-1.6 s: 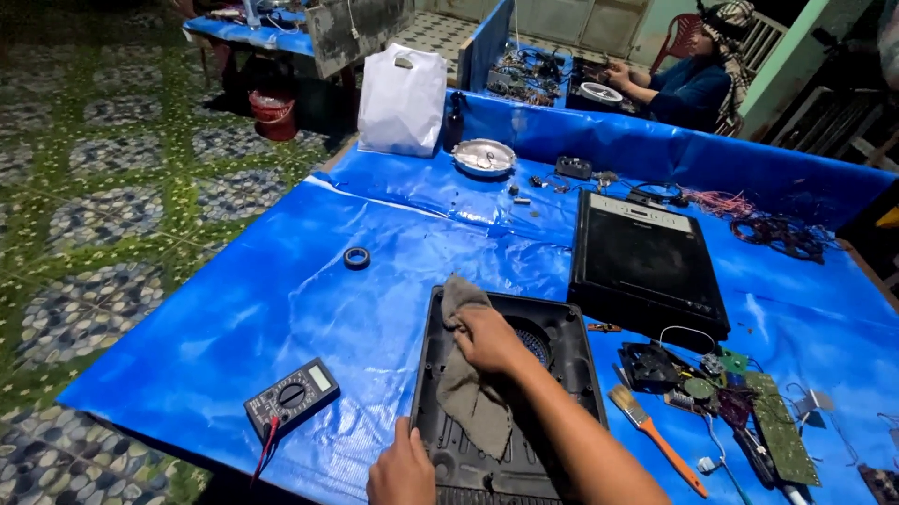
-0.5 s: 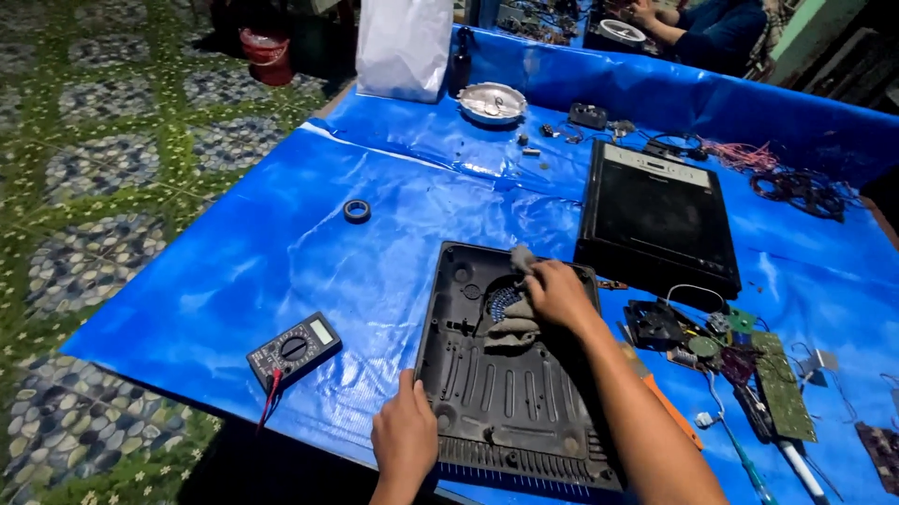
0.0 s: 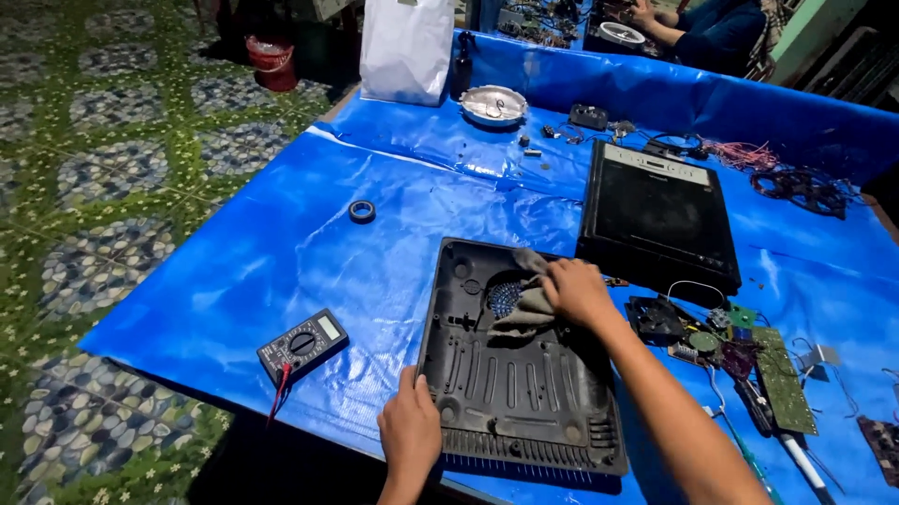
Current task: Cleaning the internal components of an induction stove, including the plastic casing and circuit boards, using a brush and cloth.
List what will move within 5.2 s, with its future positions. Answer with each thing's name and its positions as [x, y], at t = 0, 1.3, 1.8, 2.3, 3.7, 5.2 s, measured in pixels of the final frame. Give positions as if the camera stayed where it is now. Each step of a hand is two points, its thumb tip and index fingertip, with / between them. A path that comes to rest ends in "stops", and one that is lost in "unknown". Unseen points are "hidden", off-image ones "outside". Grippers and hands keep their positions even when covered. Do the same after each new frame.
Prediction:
grey cleaning cloth: [528, 302] [493, 398] [580, 401] [569, 403] [534, 381] [538, 373]
left hand: [421, 380]/[421, 372] [431, 383]/[429, 373] [435, 384]/[434, 374] stops
right hand: [543, 280]/[550, 277] [508, 430]/[507, 408] [537, 450]/[547, 430] [535, 443]/[544, 430] [518, 410]/[516, 393] [533, 390]/[534, 385]

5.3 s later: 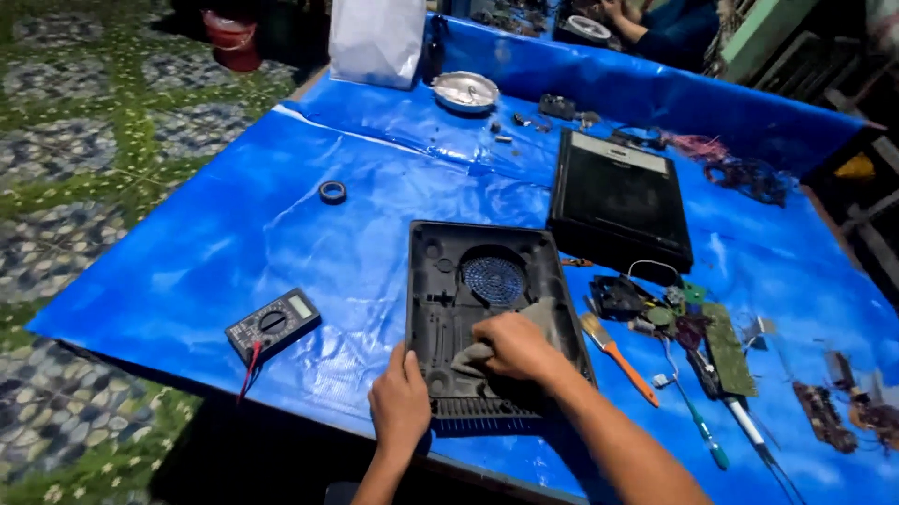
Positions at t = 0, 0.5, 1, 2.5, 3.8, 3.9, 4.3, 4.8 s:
grey cleaning cloth: [503, 344] [601, 361] [590, 333] [596, 341] [595, 342] [592, 347] stops
right hand: [491, 354]/[490, 352] [610, 370]/[605, 356] [594, 339]/[598, 314] [549, 341]/[548, 334] [554, 362]/[552, 351] [558, 368]/[554, 360] [538, 362]/[532, 350] [535, 362]/[530, 349]

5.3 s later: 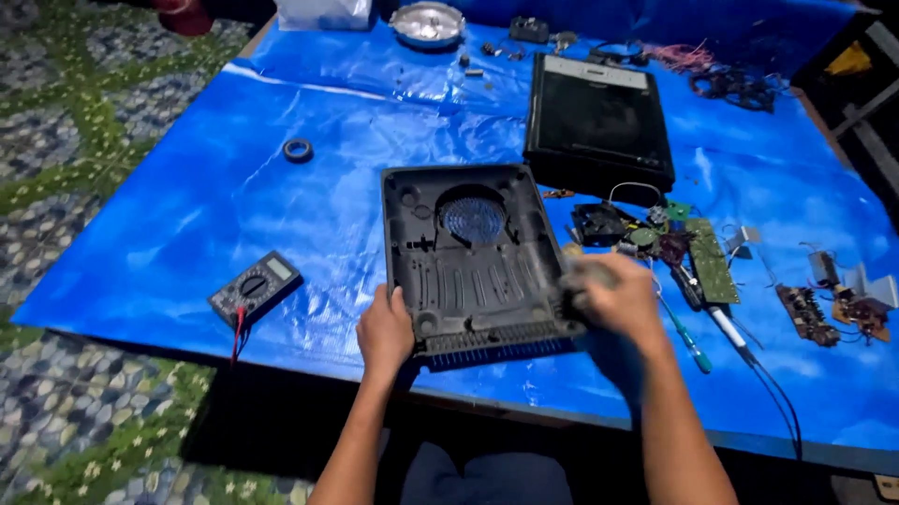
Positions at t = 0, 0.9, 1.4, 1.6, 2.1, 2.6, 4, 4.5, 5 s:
grey cleaning cloth: [586, 285] [611, 302] [559, 286] [601, 289] [607, 287] [609, 289] [610, 290] [613, 297] [566, 305]
left hand: [401, 289]/[392, 290] [400, 304]/[403, 305] stops
right hand: [585, 283]/[577, 262] [554, 300]/[548, 286] [555, 282]/[560, 274] [538, 303]/[534, 292] [540, 299]/[540, 289] [540, 301]/[535, 282] [546, 314]/[544, 311] [550, 316]/[544, 314] [548, 300]/[543, 294]

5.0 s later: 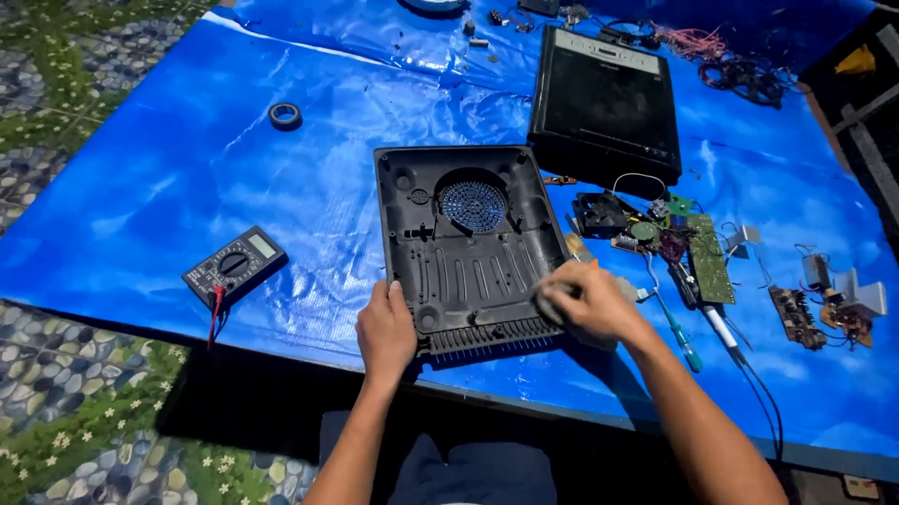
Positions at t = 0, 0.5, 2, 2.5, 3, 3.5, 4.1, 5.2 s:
grey cleaning cloth: [565, 300] [611, 293] [589, 322] [596, 313] [597, 312] [605, 312] [598, 314] [598, 322]
right hand: [547, 295]/[541, 288] [547, 310]/[550, 306] [520, 317]/[513, 316] [500, 320]/[494, 315] [505, 317]/[498, 313] [537, 312]/[527, 307] [501, 320]/[489, 311] [556, 316]/[553, 305]

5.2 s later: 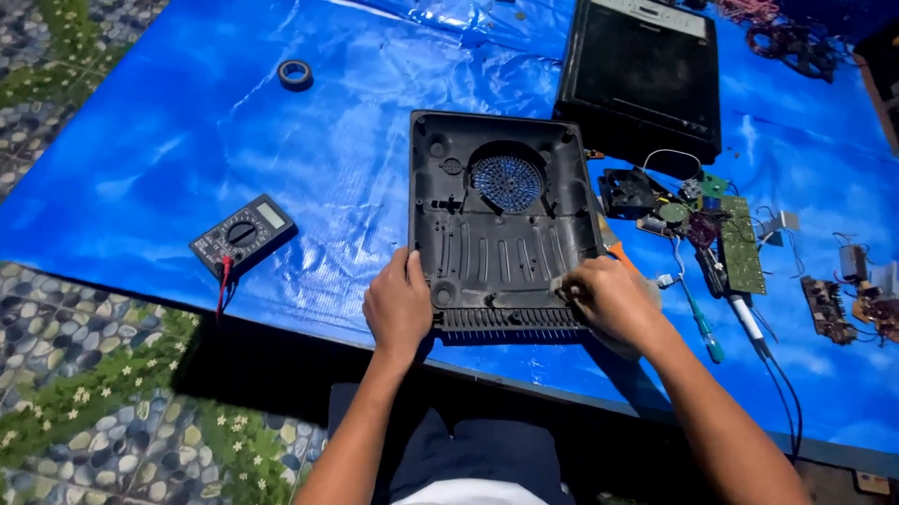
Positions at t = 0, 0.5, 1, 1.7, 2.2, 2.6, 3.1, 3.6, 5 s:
black plastic stove casing: [503, 222] [504, 222] [503, 223] [512, 232] [511, 233] [499, 229] [471, 224] [467, 226] [471, 217]
grey cleaning cloth: [621, 309] [635, 296] [638, 298] [596, 328] [728, 340] stops
orange-handled paintbrush: [615, 250] [615, 250] [615, 250] [615, 250] [615, 250] [615, 250] [622, 257] [627, 254] [484, 257]
left hand: [418, 255]/[411, 255] [417, 254]/[410, 253] [416, 256]/[409, 255] [415, 257]/[415, 253] [412, 260]/[419, 265] [413, 293]/[390, 274] [358, 284]/[353, 277] [363, 273]/[366, 277] [366, 280]/[381, 293]
right hand: [574, 298]/[572, 287] [571, 254]/[572, 257] [567, 250]/[570, 251] [584, 332]/[578, 309] [716, 350]/[743, 330] [576, 347]/[599, 315] [627, 292]/[660, 265] [646, 281]/[655, 273] [481, 244]/[487, 273]

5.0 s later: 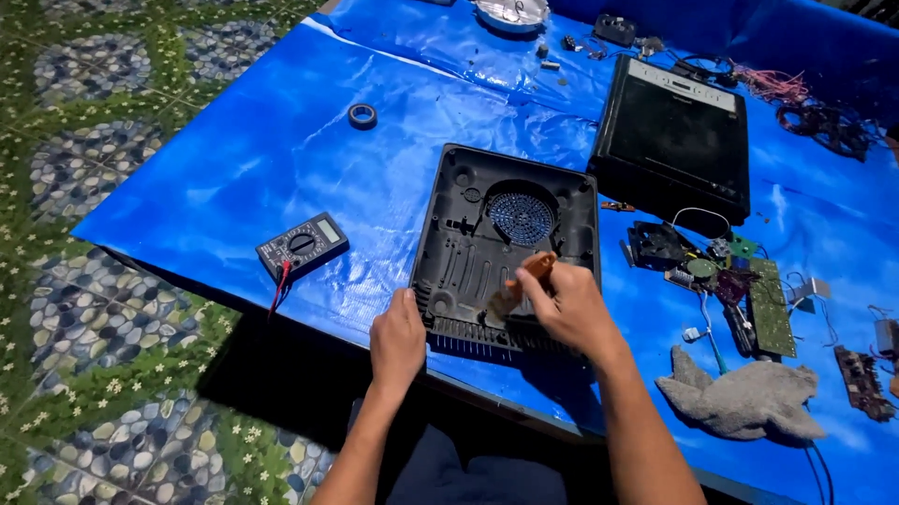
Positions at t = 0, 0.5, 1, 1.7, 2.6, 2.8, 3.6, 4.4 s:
orange-handled paintbrush: [520, 283] [497, 291] [507, 283] [501, 286] [528, 295] [553, 278] [604, 279] [595, 298]
right hand: [519, 270]/[522, 298] [496, 284]/[497, 306] [502, 273]/[498, 287] [491, 292]/[486, 292] [531, 294]/[523, 290] [549, 280]/[542, 277] [590, 282]/[586, 282] [584, 299]/[576, 296]

